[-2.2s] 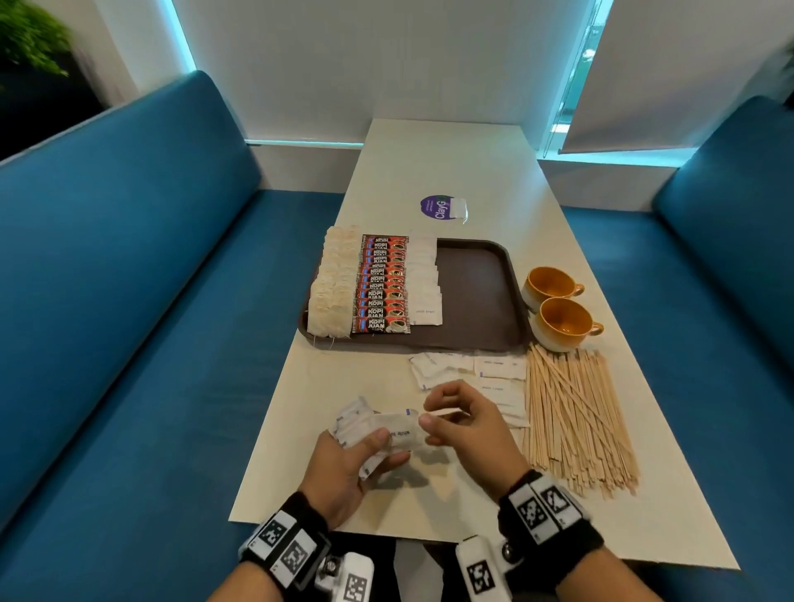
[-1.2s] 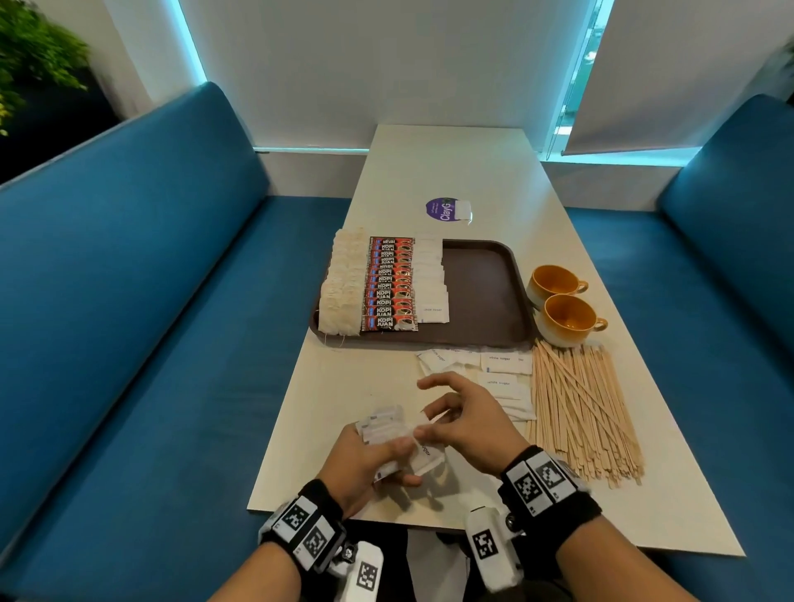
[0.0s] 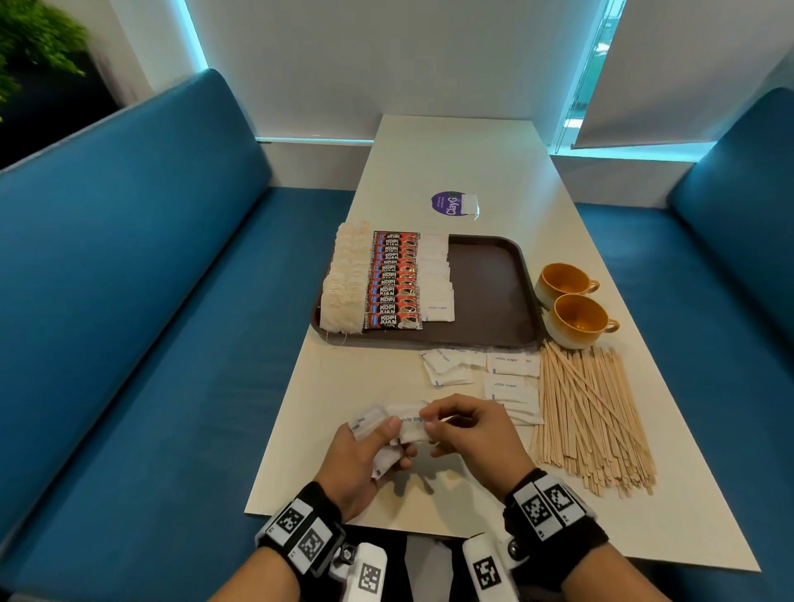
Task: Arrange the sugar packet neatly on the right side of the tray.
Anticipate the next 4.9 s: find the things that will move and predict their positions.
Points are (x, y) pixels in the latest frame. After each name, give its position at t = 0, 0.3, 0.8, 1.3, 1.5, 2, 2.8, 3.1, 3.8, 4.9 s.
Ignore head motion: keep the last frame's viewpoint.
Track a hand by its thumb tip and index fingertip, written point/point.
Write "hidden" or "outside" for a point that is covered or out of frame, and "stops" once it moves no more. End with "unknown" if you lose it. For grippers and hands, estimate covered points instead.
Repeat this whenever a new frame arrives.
bunch of white sugar packets: (375, 437) (376, 439) (385, 428) (386, 425) (389, 428) (375, 429) (374, 429) (373, 436) (378, 427) (383, 425)
white sugar packet: (408, 423) (415, 417) (446, 309) (438, 312) (437, 312) (437, 312) (437, 312) (437, 312) hidden hidden
white sugar packet: hidden hidden hidden hidden hidden (414, 426) (424, 421) (418, 433) (446, 312) (437, 322)
left hand: (399, 420)/(409, 420) (391, 412)/(405, 415) (399, 445)/(408, 415) (407, 428)/(409, 414) (406, 426)/(408, 420) (400, 420)/(408, 414) (410, 433)/(407, 423) (397, 418)/(405, 421) (393, 445)/(402, 406) (409, 427)/(411, 414)
right hand: (430, 428)/(425, 418) (432, 430)/(430, 400) (453, 324)/(453, 306) (440, 319)/(445, 308) (442, 312)/(450, 304) (414, 419)/(432, 414) (441, 431)/(436, 412) (437, 454)/(431, 417) (456, 326)/(455, 308) (428, 404)/(426, 395)

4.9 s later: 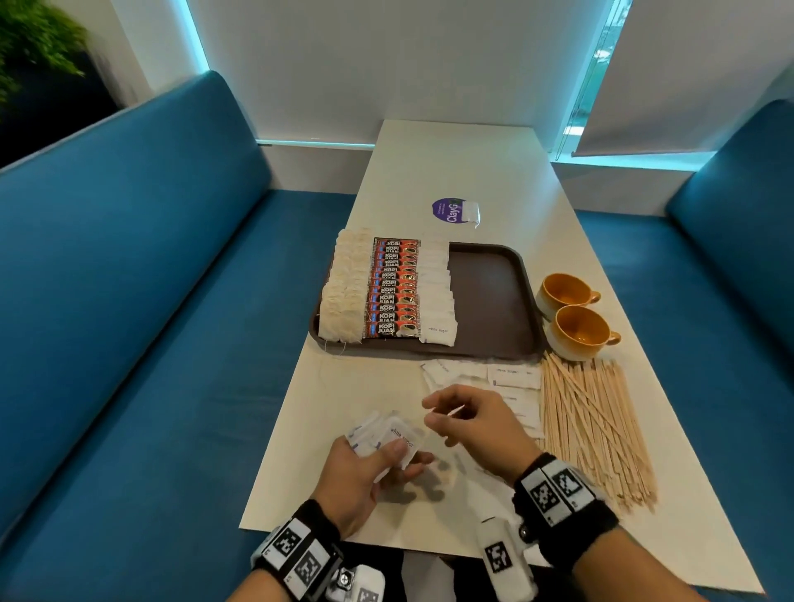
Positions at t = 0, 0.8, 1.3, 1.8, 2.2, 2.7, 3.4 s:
white sugar packet: hidden (427, 451) (413, 445) (416, 430) (450, 328) (434, 337) (437, 336)
left hand: (409, 442)/(411, 427) (406, 442)/(405, 445) (398, 435)/(404, 436) (394, 432)/(396, 420) (401, 448)/(410, 424) (406, 440)/(404, 423) (406, 442)/(408, 426)
right hand: (428, 419)/(427, 409) (447, 435)/(439, 428) (433, 455)/(430, 441) (437, 448)/(433, 415) (460, 344)/(461, 324) (446, 339)/(444, 334) (421, 445)/(428, 439)

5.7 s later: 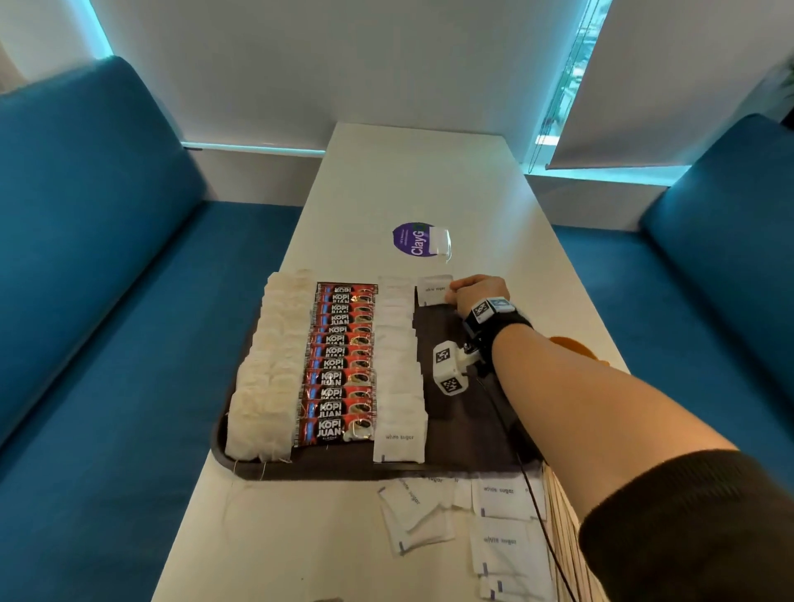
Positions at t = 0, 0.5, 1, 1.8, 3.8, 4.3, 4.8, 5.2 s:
white sugar packet: hidden hidden hidden outside hidden hidden (431, 307) (431, 307)

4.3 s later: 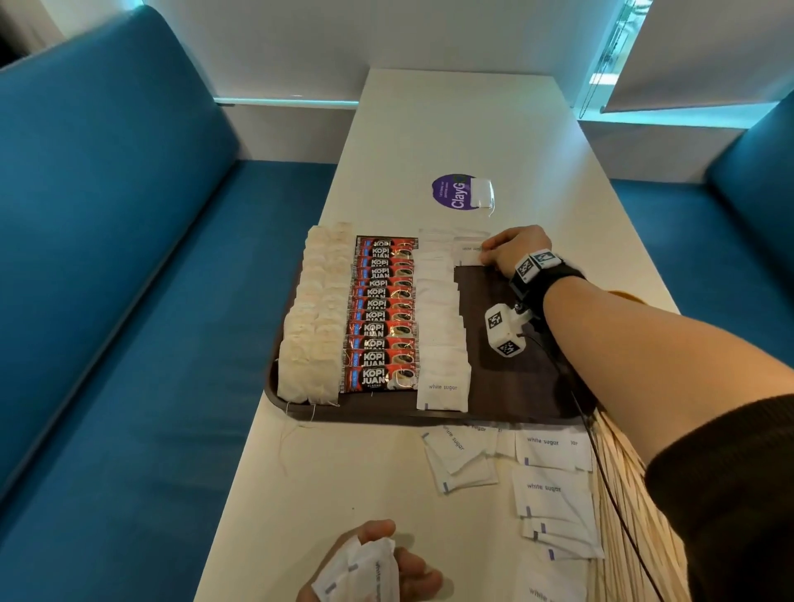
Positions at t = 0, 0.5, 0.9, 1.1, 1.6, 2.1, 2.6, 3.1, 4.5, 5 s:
bunch of white sugar packets: hidden (345, 583) outside outside outside (344, 598) outside (348, 601) (368, 576) (360, 579)
white sugar packet: hidden (381, 561) (408, 569) (416, 584) outside outside outside (432, 587) (473, 261) (478, 273)

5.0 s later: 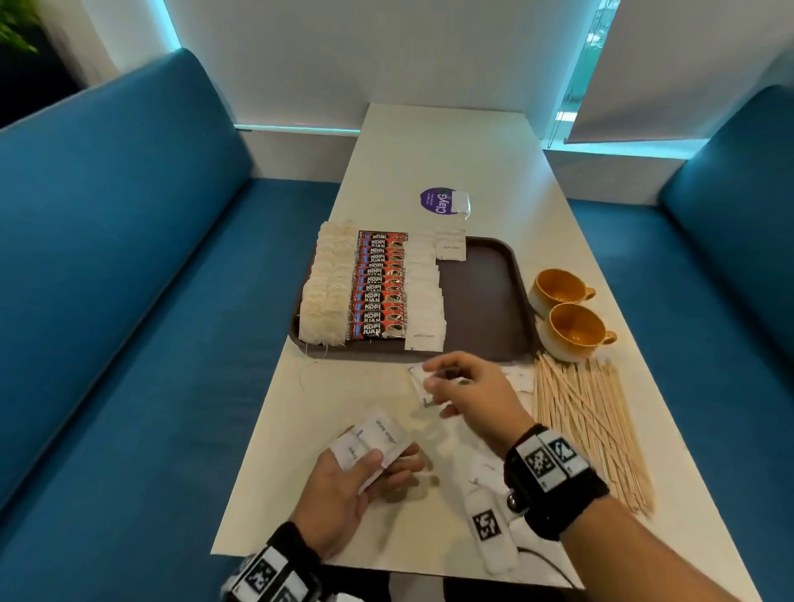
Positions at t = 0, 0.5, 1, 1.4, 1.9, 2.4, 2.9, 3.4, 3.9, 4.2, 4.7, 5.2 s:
white sugar packet: (385, 436) (410, 433) (405, 451) (409, 468) (416, 446) (418, 366) (450, 247) stops
white sugar packet: hidden (363, 463) (361, 462) (361, 474) (353, 457) (356, 448) (380, 452) (393, 460) (394, 449) (407, 457) (414, 464) (412, 475)
left hand: (387, 445)/(393, 436) (389, 441)/(399, 444) (397, 467)/(397, 449) (382, 446)/(397, 462) (395, 466)/(386, 455) (398, 466)/(388, 435) (396, 467)/(391, 463) (404, 475)/(394, 471) (393, 458)/(392, 435) (385, 458)/(370, 444) (389, 461)/(398, 453) (398, 478)/(394, 465)
right hand: (428, 385)/(427, 372) (429, 438)/(425, 437) (424, 470)/(428, 456) (422, 487)/(414, 452) (430, 464)/(427, 430) (436, 382)/(429, 355) (461, 253)/(460, 240) (458, 249)/(463, 244) (417, 388)/(419, 383) (423, 472)/(427, 461) (433, 478)/(440, 474) (432, 498)/(426, 474)

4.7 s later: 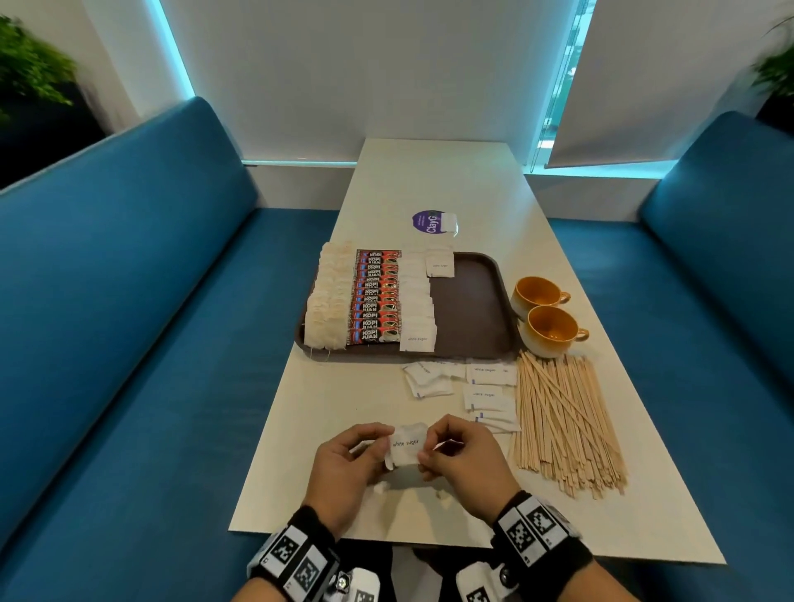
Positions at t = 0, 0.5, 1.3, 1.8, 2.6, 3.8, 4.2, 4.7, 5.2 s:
white sugar packet: (407, 444) (406, 453) (408, 436) (455, 276) (441, 270) stops
small pile of white sugar packets: (429, 379) (429, 379) (429, 379) (429, 379) (428, 418) (392, 424) (396, 438) (403, 457) (382, 442)
row of overlapping white sugar packets: (491, 396) (491, 396) (491, 396) (491, 396) (491, 396) (483, 428) (460, 434) (452, 432) (464, 430)
white sugar packet: (484, 454) (484, 454) (484, 454) (484, 454) (484, 454) (437, 491) (431, 491) stops
left hand: (386, 444)/(393, 436) (393, 457)/(390, 446) (392, 461)/(388, 417) (419, 417)/(427, 399) (421, 434)/(431, 401) (462, 474)/(479, 410) (446, 444)/(453, 406) (437, 431)/(439, 419) (368, 415)/(372, 410)
right hand: (425, 458)/(431, 452) (424, 476)/(418, 453) (422, 452)/(417, 418) (462, 283)/(462, 267) (441, 266)/(446, 260) (513, 432)/(507, 406) (468, 442)/(471, 409) (467, 453)/(473, 435) (498, 440)/(480, 408)

